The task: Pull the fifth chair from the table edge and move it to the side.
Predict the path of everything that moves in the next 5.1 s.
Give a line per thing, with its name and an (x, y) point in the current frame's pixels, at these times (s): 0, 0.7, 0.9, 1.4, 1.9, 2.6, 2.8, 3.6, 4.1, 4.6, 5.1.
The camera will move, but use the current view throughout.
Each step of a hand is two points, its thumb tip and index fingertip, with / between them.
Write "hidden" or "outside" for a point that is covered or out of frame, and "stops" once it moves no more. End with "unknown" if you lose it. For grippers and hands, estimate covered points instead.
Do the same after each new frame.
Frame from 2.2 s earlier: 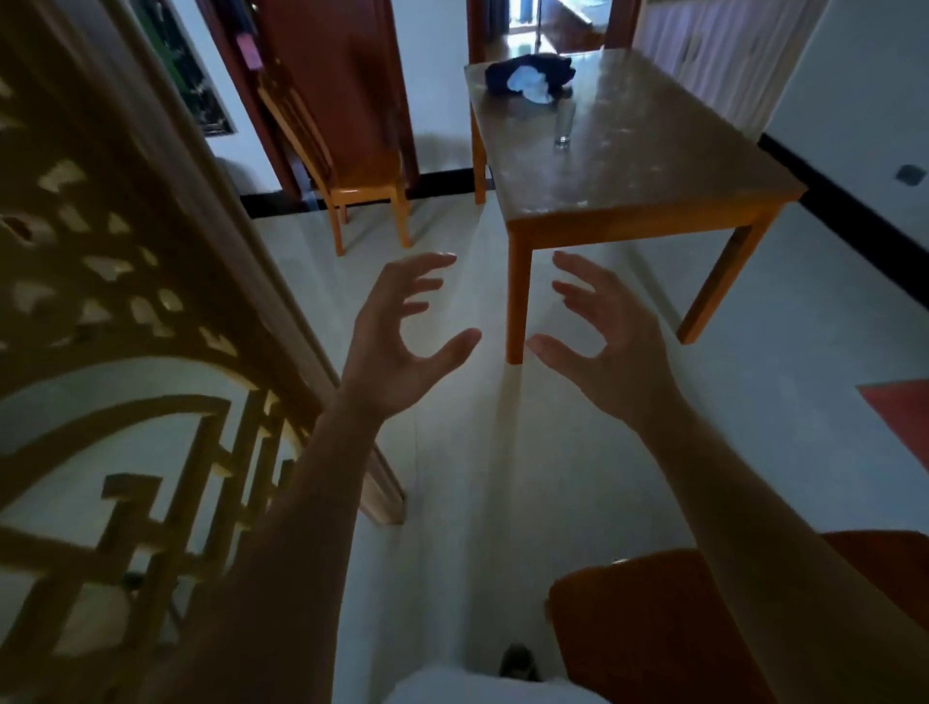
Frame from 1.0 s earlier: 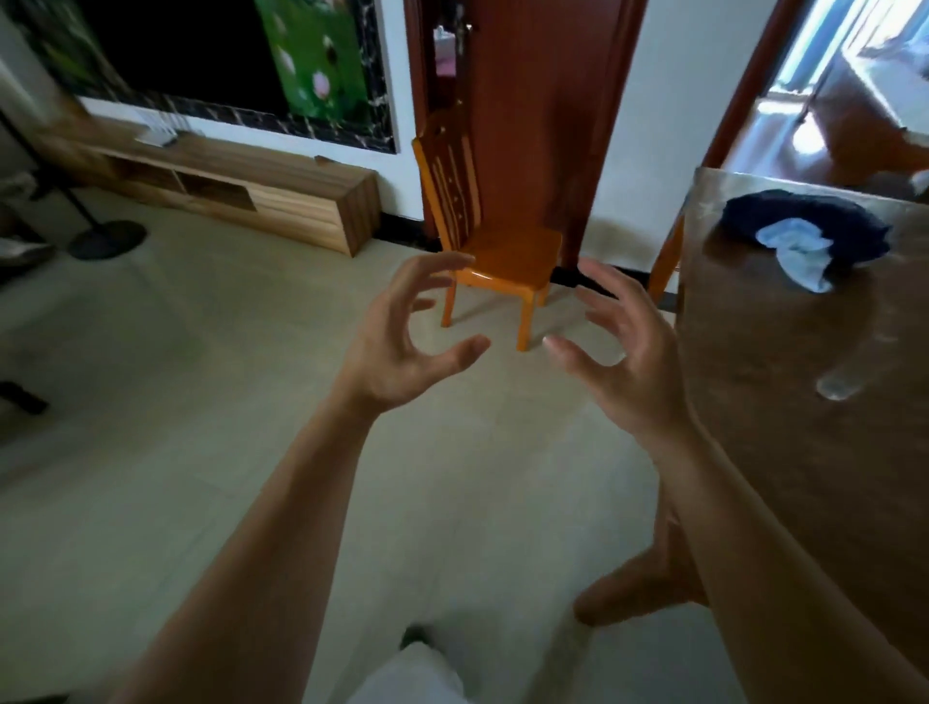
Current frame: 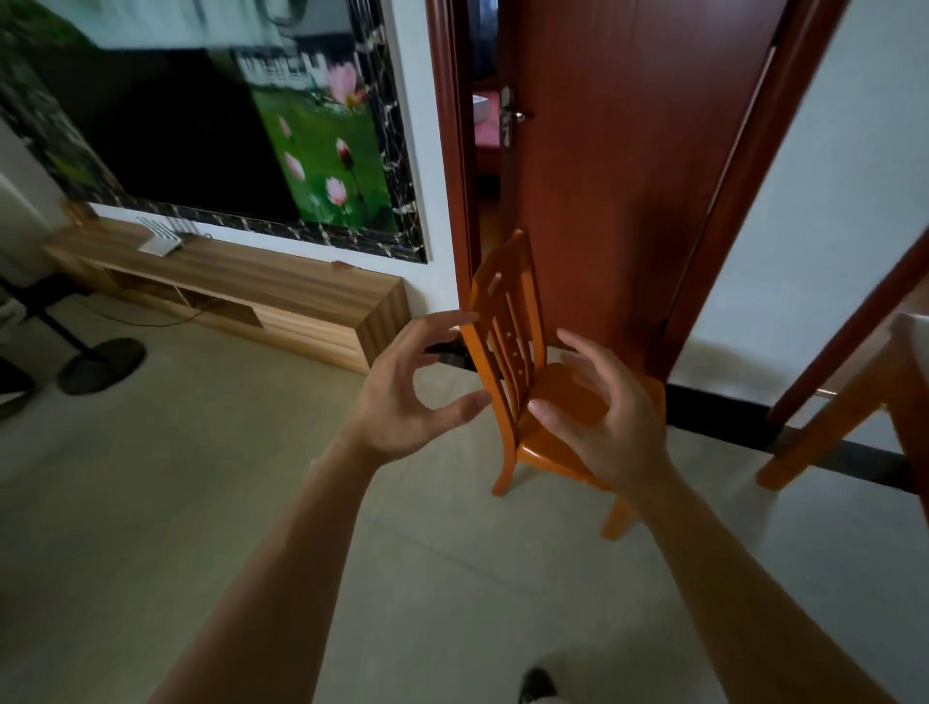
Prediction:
wooden slat-back chair: (549, 395) (549, 395) (549, 395) (549, 395) (549, 400) (570, 430) (557, 484) outside outside outside hidden
left hand: (487, 389)/(468, 314) (413, 214)/(420, 183) (451, 213)/(465, 197) (468, 251)/(499, 251) (503, 271)/(510, 290) (604, 262)/(610, 251) (589, 319)/(593, 314) outside unknown
right hand: (531, 399)/(557, 331) (430, 233)/(455, 216) (445, 235)/(466, 213) (464, 266)/(494, 275) (507, 288)/(516, 295) (584, 270)/(576, 273) (558, 321)/(547, 321) outside unknown

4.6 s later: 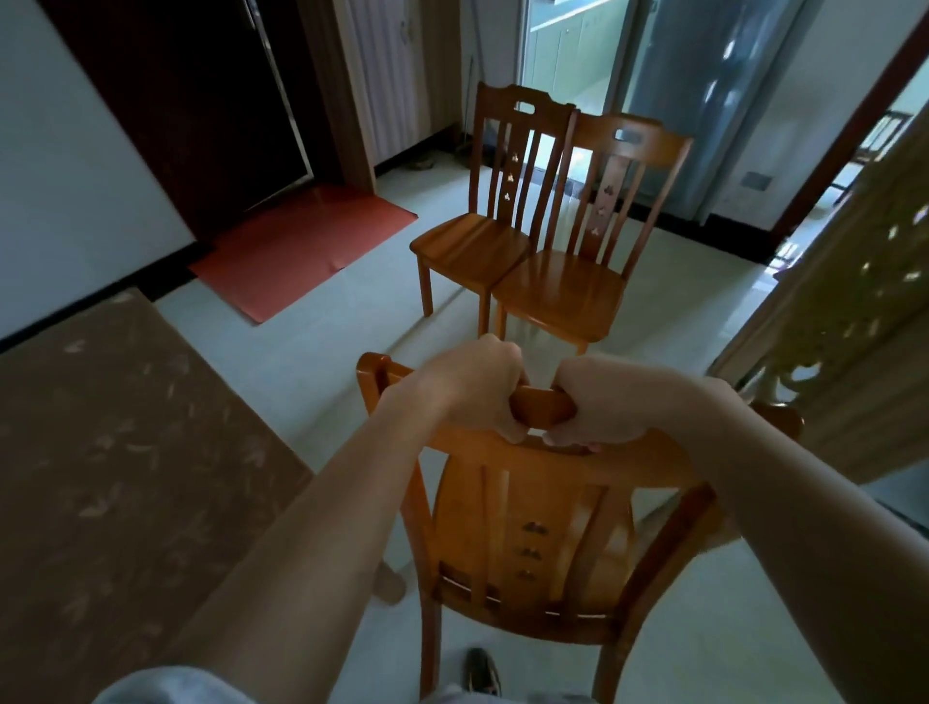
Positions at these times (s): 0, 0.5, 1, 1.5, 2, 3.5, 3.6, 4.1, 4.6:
wooden slat-back chair: (531, 523) (487, 412) (417, 346) (341, 300) (278, 252) (252, 191) (262, 187) (335, 180) (361, 188)
left hand: (518, 427)/(515, 416) (464, 273)/(459, 264) (377, 199)/(372, 182) (269, 146)/(263, 131) (211, 97)/(204, 87) (210, 52)/(203, 54) (225, 48)/(218, 50) (308, 56)/(305, 57) (343, 64)/(342, 65)
right hand: (542, 440)/(568, 442) (478, 273)/(482, 262) (388, 190)/(394, 185) (285, 136)/(295, 135) (223, 86)/(232, 84) (214, 46)/(205, 40) (230, 41)/(222, 32) (304, 48)/(298, 38) (340, 61)/(333, 57)

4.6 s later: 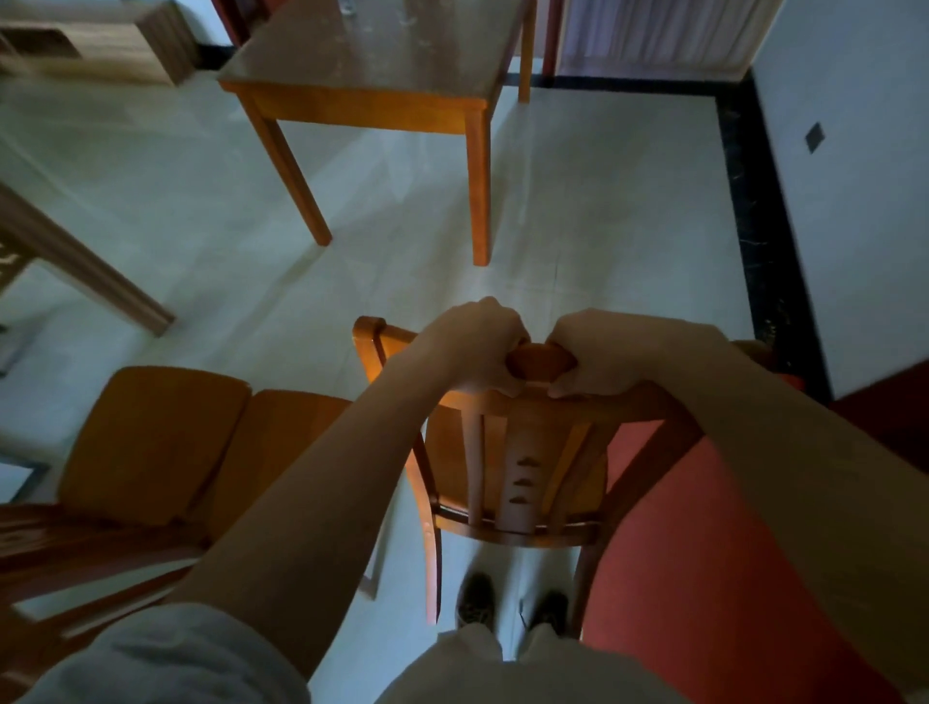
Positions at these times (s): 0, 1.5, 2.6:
wooden slat-back chair: (520, 457) (433, 666) (386, 688)
left hand: (519, 380)/(511, 368) outside outside
right hand: (545, 390)/(554, 371) outside outside

